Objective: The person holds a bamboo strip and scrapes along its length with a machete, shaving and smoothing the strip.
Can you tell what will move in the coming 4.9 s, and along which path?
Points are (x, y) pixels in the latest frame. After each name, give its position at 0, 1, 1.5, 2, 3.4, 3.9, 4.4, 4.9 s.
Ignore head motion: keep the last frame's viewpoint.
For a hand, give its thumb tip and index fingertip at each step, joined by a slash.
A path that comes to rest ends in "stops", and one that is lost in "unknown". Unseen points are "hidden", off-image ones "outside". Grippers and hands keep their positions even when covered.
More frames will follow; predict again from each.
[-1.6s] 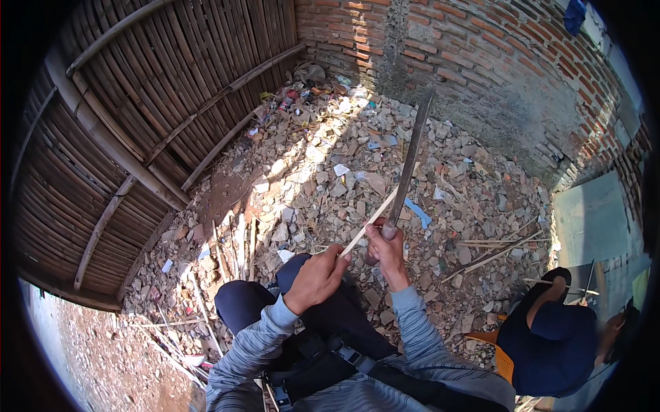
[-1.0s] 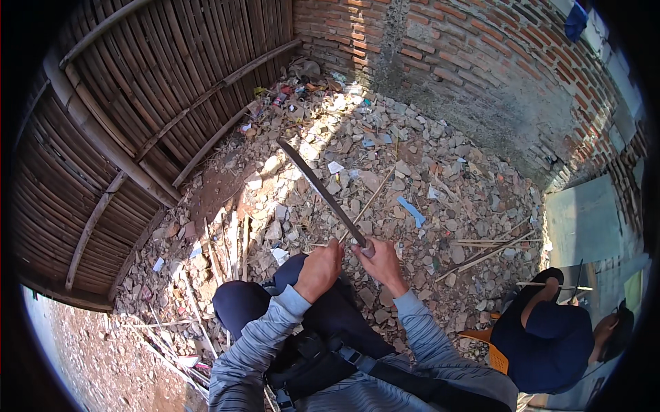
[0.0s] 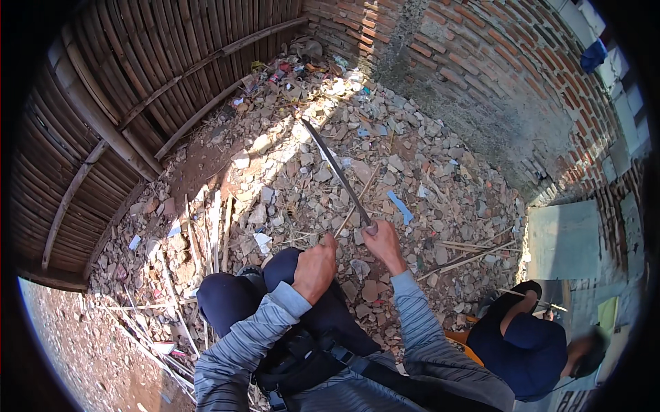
machete: (341, 177) (315, 191) (313, 195) (334, 185) (315, 194) (364, 176) (401, 212) (473, 190)
thin bamboo strip: (348, 217) (362, 211) (356, 219) (354, 225) (366, 214) (360, 219) (357, 212) (395, 221)
left hand: (336, 247)/(327, 248) (334, 250)/(332, 249) (333, 252)/(331, 248) (334, 254)/(332, 249) (332, 254)/(331, 251) (333, 254)/(332, 249) (342, 238)/(338, 251) (357, 250)/(345, 279)
right hand: (364, 228)/(370, 230) (360, 239)/(368, 238) (353, 249)/(358, 248) (364, 237)/(369, 234) (370, 231)/(376, 229) (391, 224)/(399, 224) (381, 251)/(380, 259) (433, 232)/(416, 222)

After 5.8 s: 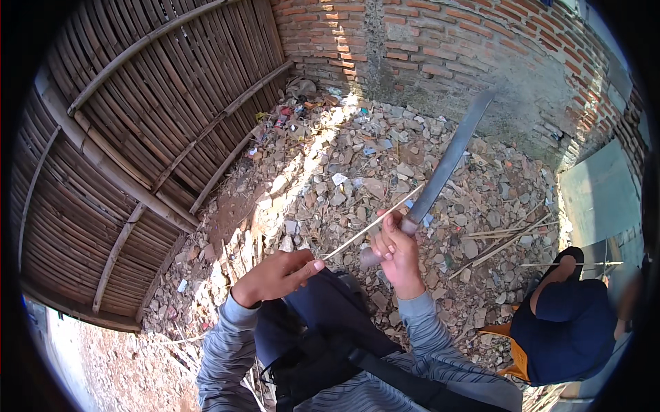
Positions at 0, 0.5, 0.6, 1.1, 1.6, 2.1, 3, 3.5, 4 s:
machete: (440, 177) (378, 166) (344, 184) (317, 222) (327, 212) (342, 202) (313, 227) (324, 218) (340, 213)
thin bamboo strip: (356, 237) (341, 237) (338, 234) (331, 250) (336, 243) (337, 244) (345, 239) (333, 253) (338, 257)
left hand: (321, 264)/(312, 273) (329, 255)/(332, 268) (328, 253)/(331, 265) (327, 259)/(327, 267) (332, 257)/(328, 264) (330, 260)/(327, 267) (331, 262)/(327, 264) (329, 268)/(325, 270) (333, 269)/(328, 271)
right hand: (393, 217)/(383, 216) (364, 230)/(364, 229) (360, 238)/(362, 235) (357, 258)/(354, 249) (362, 251)/(357, 248) (371, 248)/(369, 247) (357, 259)/(358, 256) (358, 258)/(362, 257) (366, 262)/(363, 263)

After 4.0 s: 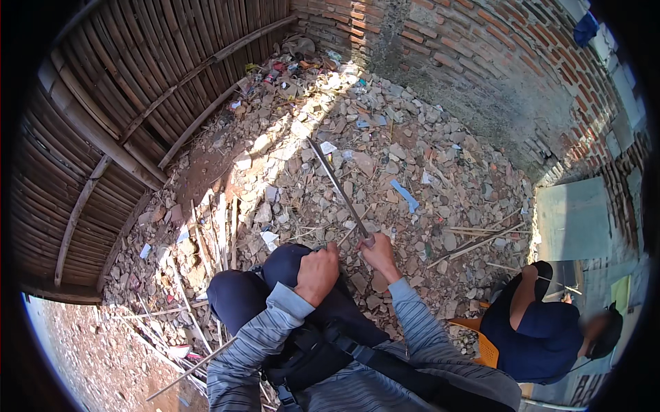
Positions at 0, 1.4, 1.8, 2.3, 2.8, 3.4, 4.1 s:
machete: (341, 191) (335, 192) (339, 193) (345, 190) (380, 206) (415, 204) (404, 241)
thin bamboo strip: (341, 241) (339, 240) (338, 245) (340, 246) (345, 247) (264, 295) (278, 144)
left hand: (334, 255)/(328, 256) (335, 253)/(328, 252) (331, 256)/(327, 254) (333, 259)/(330, 256) (334, 258)/(330, 259) (341, 261)/(335, 261) (330, 218)/(316, 199)
right hand: (364, 247)/(360, 247) (362, 247)/(357, 248) (361, 245)/(357, 247) (363, 243)/(359, 244) (377, 247)/(375, 247) (400, 231)/(382, 232) (384, 253)/(379, 257)

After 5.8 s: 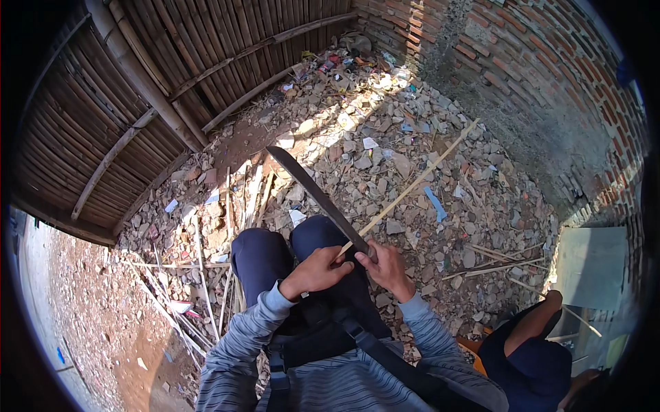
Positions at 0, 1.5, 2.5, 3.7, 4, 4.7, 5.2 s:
machete: (323, 202) (376, 169) (403, 170) (442, 121) (423, 116) (436, 156) (310, 187)
thin bamboo strip: (400, 196) (394, 193) (404, 195) (375, 205) (359, 208) (335, 178) (405, 165)
left hand: (352, 265)/(338, 265) (341, 252)/(335, 260) (340, 254)/(334, 262) (255, 293)/(248, 297) (241, 301)/(236, 307) (260, 270)/(251, 278) (342, 242)/(337, 258)
right hand: (355, 254)/(367, 253) (382, 219)/(387, 221) (409, 214)/(410, 217) (444, 168)/(446, 175) (435, 168)/(437, 173) (424, 200)/(417, 217) (350, 242)/(358, 238)

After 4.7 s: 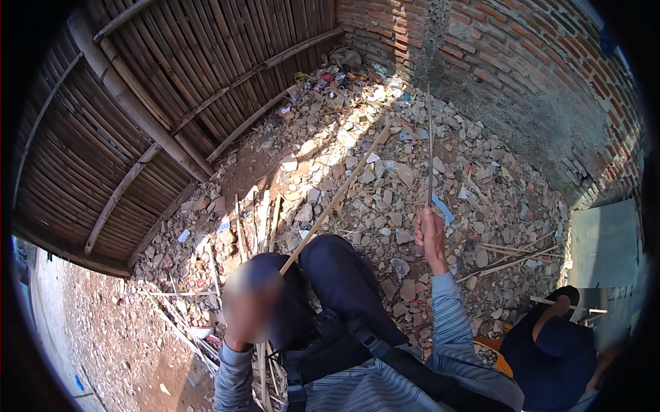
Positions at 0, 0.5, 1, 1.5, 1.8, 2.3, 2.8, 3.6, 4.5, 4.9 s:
machete: (430, 165) (312, 211) (328, 196) (335, 182) (331, 185) (429, 166) (403, 167) (313, 203) (301, 205) (349, 160)
thin bamboo strip: (335, 200) (400, 179) (393, 181) (391, 184) (390, 185) (381, 226) (371, 232) (382, 201) (376, 184) (370, 180)
left hand: (274, 293)/(266, 301) (348, 259)/(345, 275) (340, 263)/(333, 278) (334, 271)/(324, 283) (326, 274)/(314, 286) (287, 307)/(282, 321) (292, 304)/(275, 284) (343, 248)/(334, 249) (345, 257)/(323, 250) (339, 256)/(315, 250)
right hand: (423, 210)/(419, 226) (356, 259)/(364, 254) (360, 249)/(370, 247) (366, 238)/(374, 239) (368, 235)/(376, 231) (402, 208)/(396, 209) (380, 222)/(390, 239) (353, 251)/(361, 246) (348, 245)/(353, 239) (366, 216)/(370, 214)

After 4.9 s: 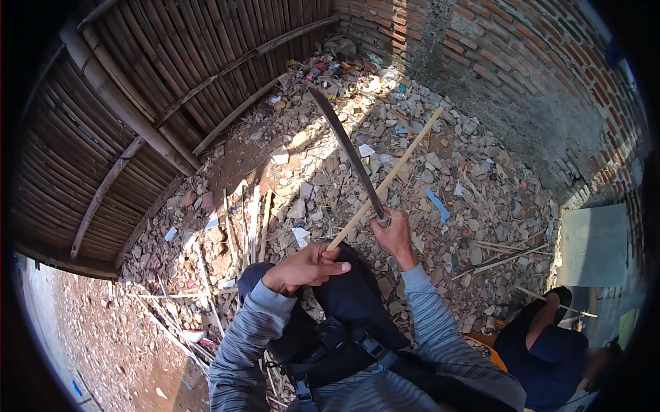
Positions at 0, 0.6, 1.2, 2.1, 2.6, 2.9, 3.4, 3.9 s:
machete: (354, 158) (404, 140) (462, 173) (446, 180) (330, 215) (326, 213) (332, 210) (355, 197)
thin bamboo strip: (384, 185) (398, 195) (413, 216) (385, 241) (392, 231) (388, 230) stops
left hand: (350, 267)/(323, 261) (345, 248)/(328, 269) (352, 265)/(337, 279) (331, 288)/(319, 293) (358, 271)/(346, 278) (355, 271)/(344, 277) stops
right hand: (372, 219)/(376, 216) (405, 199)/(410, 202) (430, 200)/(421, 195) (425, 220)/(419, 228) (365, 271)/(371, 264) (361, 271)/(366, 265) (364, 263)/(367, 255) (381, 244)/(386, 241)

